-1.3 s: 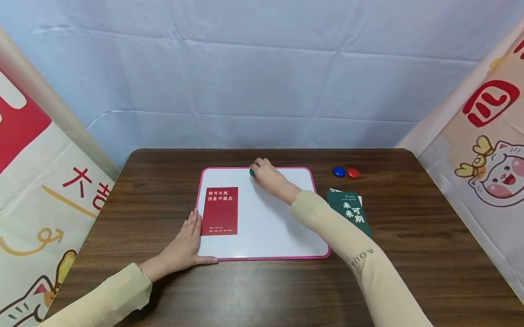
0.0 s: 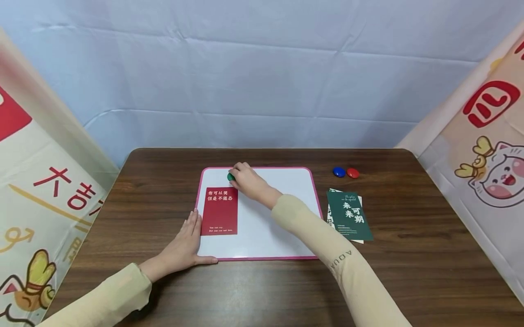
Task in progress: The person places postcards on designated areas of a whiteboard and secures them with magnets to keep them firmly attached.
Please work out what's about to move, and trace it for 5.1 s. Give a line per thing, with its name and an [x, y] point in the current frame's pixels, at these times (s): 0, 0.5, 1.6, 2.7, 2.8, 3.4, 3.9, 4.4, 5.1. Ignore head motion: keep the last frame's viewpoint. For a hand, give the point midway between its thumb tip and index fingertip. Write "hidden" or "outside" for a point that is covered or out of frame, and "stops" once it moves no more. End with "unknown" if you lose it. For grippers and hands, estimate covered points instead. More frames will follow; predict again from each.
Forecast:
green round magnet: [232, 176] [225, 179] [219, 183] stops
right hand: [236, 179] [230, 182] [224, 184] [223, 187] [222, 187] [224, 181] [232, 178] [238, 179] [244, 183]

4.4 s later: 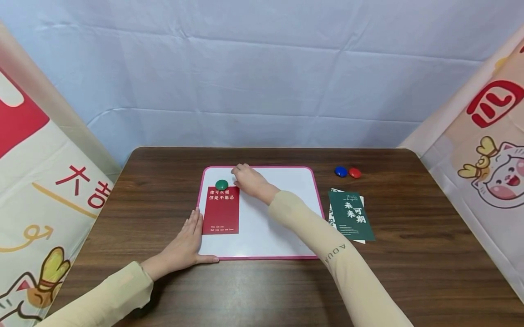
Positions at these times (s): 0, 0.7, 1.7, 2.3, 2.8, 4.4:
right hand: [240, 179] [246, 183] [261, 185] [269, 188] [278, 189] [306, 193]

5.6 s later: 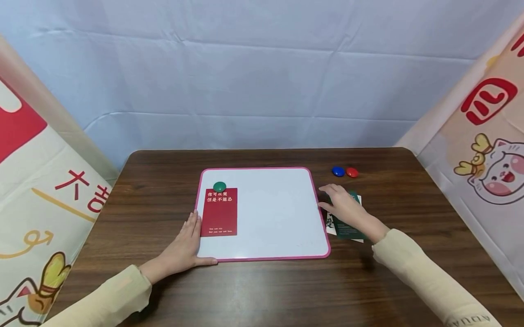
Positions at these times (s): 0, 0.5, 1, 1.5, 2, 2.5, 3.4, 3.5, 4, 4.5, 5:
dark green postcard: [348, 217] [348, 217] [348, 217] [348, 217] [348, 217] [347, 213] [346, 214] [346, 214] [347, 214] [345, 210] [346, 204]
right hand: [325, 197] [334, 198] [345, 199] [353, 201] [357, 204] [360, 209] [363, 211] [363, 211] [362, 216] [367, 207] [369, 201]

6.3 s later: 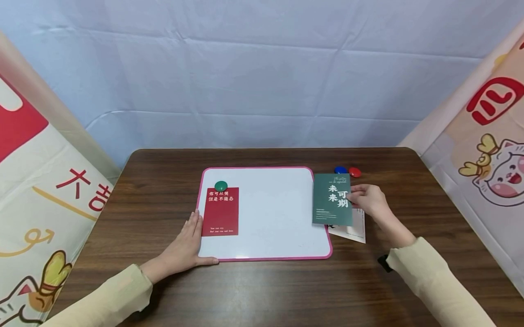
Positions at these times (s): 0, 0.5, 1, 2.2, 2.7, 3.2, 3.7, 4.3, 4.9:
dark green postcard: [332, 199] [321, 199] [310, 200] [288, 201] [281, 202] [274, 205] [269, 206] [265, 207] [264, 208]
right hand: [354, 193] [343, 192] [331, 192] [309, 193] [303, 194] [296, 196] [289, 197] [285, 198] [284, 199]

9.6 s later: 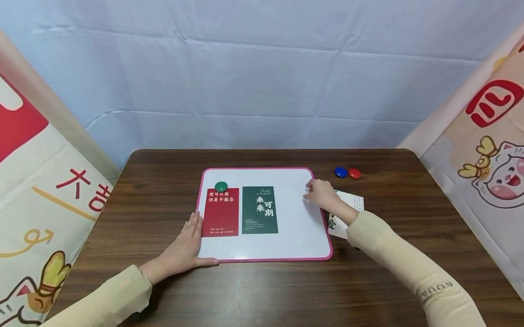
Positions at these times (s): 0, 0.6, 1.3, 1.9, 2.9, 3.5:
right hand: [311, 192] [320, 186] [331, 177] [337, 173] [341, 171] [342, 171]

